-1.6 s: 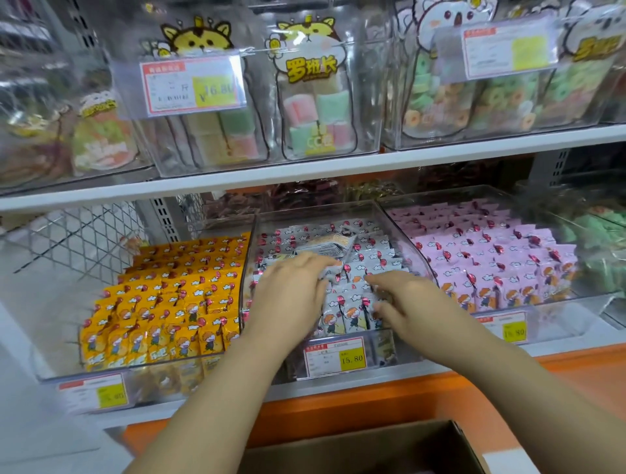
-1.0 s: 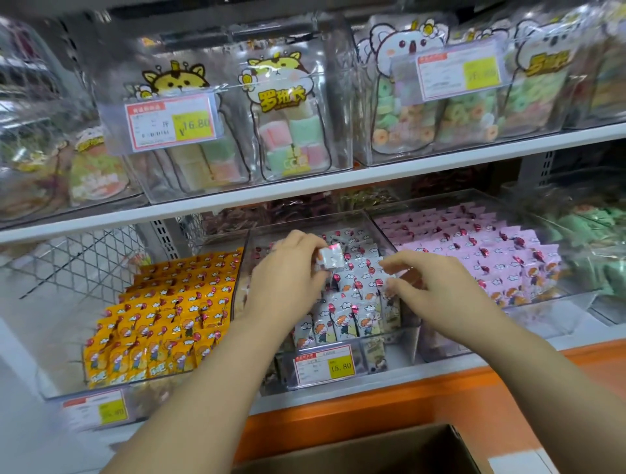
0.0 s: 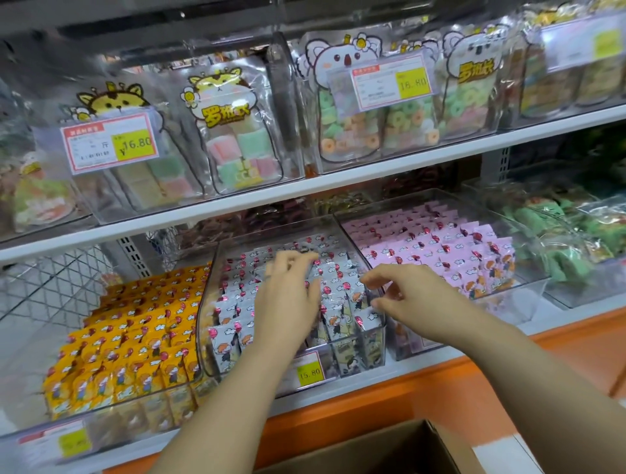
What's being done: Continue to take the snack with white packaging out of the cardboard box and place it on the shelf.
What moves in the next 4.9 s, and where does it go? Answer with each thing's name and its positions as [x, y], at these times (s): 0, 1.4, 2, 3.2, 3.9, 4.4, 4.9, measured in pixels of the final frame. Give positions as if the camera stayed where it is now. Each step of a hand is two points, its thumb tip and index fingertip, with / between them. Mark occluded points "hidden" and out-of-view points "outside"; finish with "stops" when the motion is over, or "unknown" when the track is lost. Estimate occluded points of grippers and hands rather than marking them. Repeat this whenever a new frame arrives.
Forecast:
white snack packet: hidden [337, 275] [342, 313] [349, 332] hidden hidden hidden
white snack packet: hidden hidden [297, 272] [297, 272] [300, 267] [302, 261] [331, 283]
left hand: [317, 272]/[316, 247] [331, 277]/[323, 255] [329, 301]/[326, 292] [348, 320]/[346, 306] [304, 277]/[294, 255] [299, 266]/[301, 253] [332, 278]/[327, 250]
right hand: [370, 294]/[356, 272] [369, 287]/[360, 269] [367, 296]/[358, 301] [367, 298]/[358, 304] [353, 311]/[347, 293] [362, 302]/[350, 289] [371, 293]/[356, 291]

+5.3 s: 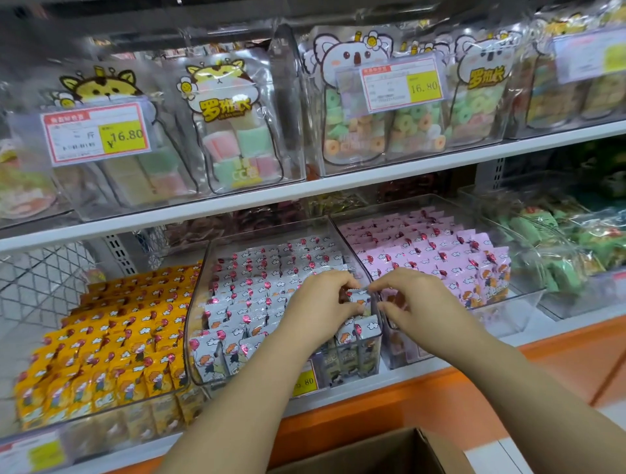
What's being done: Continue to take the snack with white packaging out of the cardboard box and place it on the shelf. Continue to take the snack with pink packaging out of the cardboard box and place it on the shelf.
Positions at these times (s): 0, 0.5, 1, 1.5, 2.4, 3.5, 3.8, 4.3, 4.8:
white snack packet: [359, 305] [351, 330] hidden hidden hidden hidden hidden hidden hidden
pink snack packet: hidden hidden outside outside outside outside outside [211, 459] [474, 222]
pink snack packet: hidden hidden outside outside outside outside outside [362, 406] [510, 243]
left hand: [364, 301]/[362, 284] [336, 313]/[348, 295] outside outside outside outside outside [313, 373]/[310, 351] [452, 252]/[455, 239]
right hand: [375, 298]/[362, 282] [374, 332]/[361, 313] outside/[345, 469] outside outside outside outside [372, 374]/[374, 319] [479, 254]/[494, 236]

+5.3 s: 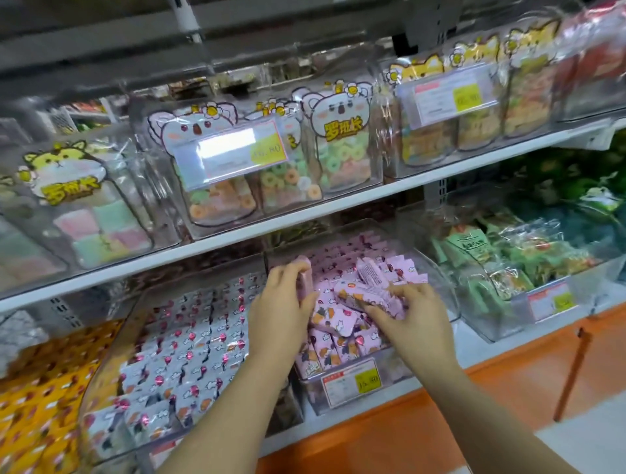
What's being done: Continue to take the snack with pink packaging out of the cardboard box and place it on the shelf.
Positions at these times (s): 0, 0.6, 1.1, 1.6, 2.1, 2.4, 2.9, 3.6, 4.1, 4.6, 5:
pink snack packet: [304, 278] [344, 271] [400, 290] [422, 288] [402, 279] [408, 287] [411, 299] [428, 289] [433, 282] [434, 278] [427, 289]
pink snack packet: [370, 297] [412, 264] [438, 283] [459, 289] [448, 280] [437, 282] [426, 291] [452, 287] [458, 282] [458, 278] [452, 288]
pink snack packet: hidden [401, 324] [401, 324] [401, 324] [401, 324] [401, 324] [397, 319] [390, 312] [379, 296] [367, 279] [383, 289]
left hand: [316, 288]/[308, 264] [340, 282]/[319, 245] [397, 310]/[418, 290] [427, 301]/[421, 264] [396, 265]/[384, 240] [405, 270]/[396, 248] [409, 273]/[405, 254] [401, 292]/[386, 275] [381, 290]/[385, 280] [363, 273]/[379, 250] [385, 285]/[398, 257]
right hand: [369, 300]/[387, 287] [432, 272]/[425, 273] [418, 303]/[431, 284] [439, 295]/[459, 287] [439, 284]/[444, 261] [430, 287]/[435, 262] [421, 299]/[408, 267] [423, 282]/[419, 253] [427, 275]/[427, 256] [427, 271]/[430, 247] [420, 285]/[415, 255]

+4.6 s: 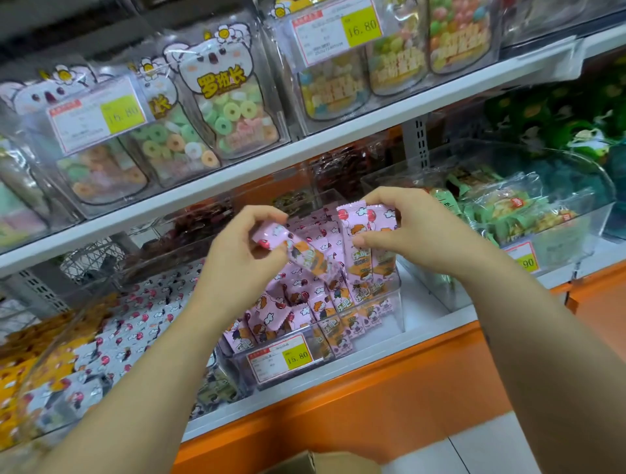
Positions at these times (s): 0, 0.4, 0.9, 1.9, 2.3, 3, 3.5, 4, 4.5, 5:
pink snack packet: [356, 246] [356, 259] [357, 277] hidden hidden hidden hidden hidden hidden hidden
pink snack packet: [296, 251] [318, 262] [334, 288] hidden hidden hidden hidden hidden hidden hidden
pink snack packet: [237, 289] [237, 289] [237, 289] [246, 290] [237, 259] [273, 281] [274, 295] [249, 305] [251, 311] [241, 318]
left hand: [281, 245]/[288, 219] [310, 256]/[315, 225] [335, 287]/[338, 257] [250, 285]/[245, 239] [236, 253]/[216, 244] [244, 322]/[252, 291] [249, 320]/[256, 285] [247, 320]/[254, 284] [257, 321]/[247, 304] [237, 321]/[258, 304]
right hand: [347, 238]/[352, 212] [345, 255]/[345, 222] [348, 275]/[345, 238] [311, 285]/[304, 266] [253, 287]/[259, 259] [271, 265]/[266, 247] [271, 279]/[263, 263] [248, 284]/[242, 266] [246, 293]/[242, 277] [244, 308]/[238, 300]

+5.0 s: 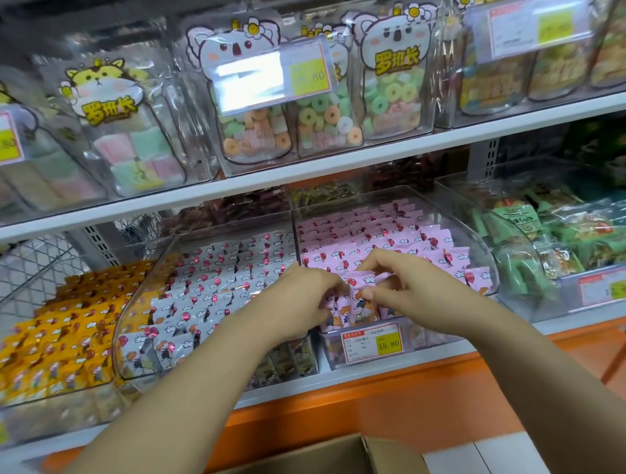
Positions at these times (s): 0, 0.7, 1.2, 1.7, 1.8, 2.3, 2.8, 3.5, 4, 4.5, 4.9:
pink snack packet: [361, 296] [338, 298] [324, 314] hidden hidden hidden hidden hidden hidden hidden hidden
left hand: [330, 298]/[349, 286] [323, 288]/[342, 264] [313, 293]/[330, 291] [256, 368]/[279, 355] [238, 419]/[261, 410] outside outside outside outside outside outside
right hand: [356, 287]/[356, 278] [336, 285]/[335, 279] [318, 313]/[309, 297] [312, 397]/[303, 385] [307, 441]/[299, 427] outside outside outside outside outside outside

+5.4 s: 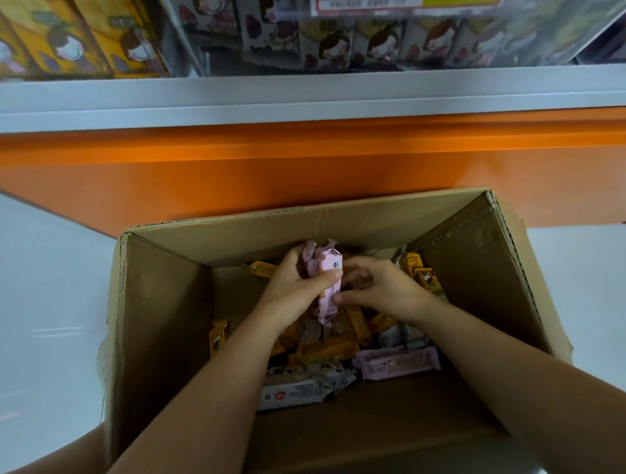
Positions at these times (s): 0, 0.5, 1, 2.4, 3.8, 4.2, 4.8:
pink snack packet: [313, 269] [293, 276] [297, 279] hidden hidden hidden hidden
pink snack packet: [330, 283] [309, 296] [311, 297] hidden hidden hidden hidden
pink snack packet: [398, 364] [396, 365] [387, 369] hidden hidden hidden hidden
left hand: [338, 271]/[321, 245] [319, 283]/[300, 251] [323, 291]/[297, 255] unknown
right hand: [334, 298]/[327, 266] [372, 376]/[356, 337] [390, 378]/[364, 342] unknown

